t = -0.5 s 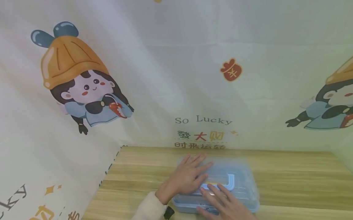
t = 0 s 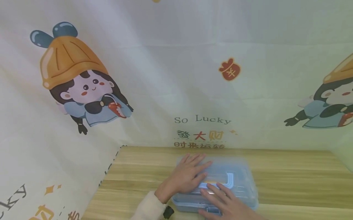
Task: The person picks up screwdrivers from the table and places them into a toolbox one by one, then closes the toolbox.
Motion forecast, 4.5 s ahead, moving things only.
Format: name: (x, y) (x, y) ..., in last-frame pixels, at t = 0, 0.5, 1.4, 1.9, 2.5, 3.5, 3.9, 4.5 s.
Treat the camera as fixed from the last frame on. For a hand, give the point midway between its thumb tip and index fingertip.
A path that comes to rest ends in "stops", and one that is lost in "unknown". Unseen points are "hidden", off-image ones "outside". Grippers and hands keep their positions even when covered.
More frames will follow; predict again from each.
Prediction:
right hand: (197, 212) (200, 211) (198, 207) (204, 189) (205, 191) (205, 190) (206, 191) (204, 189)

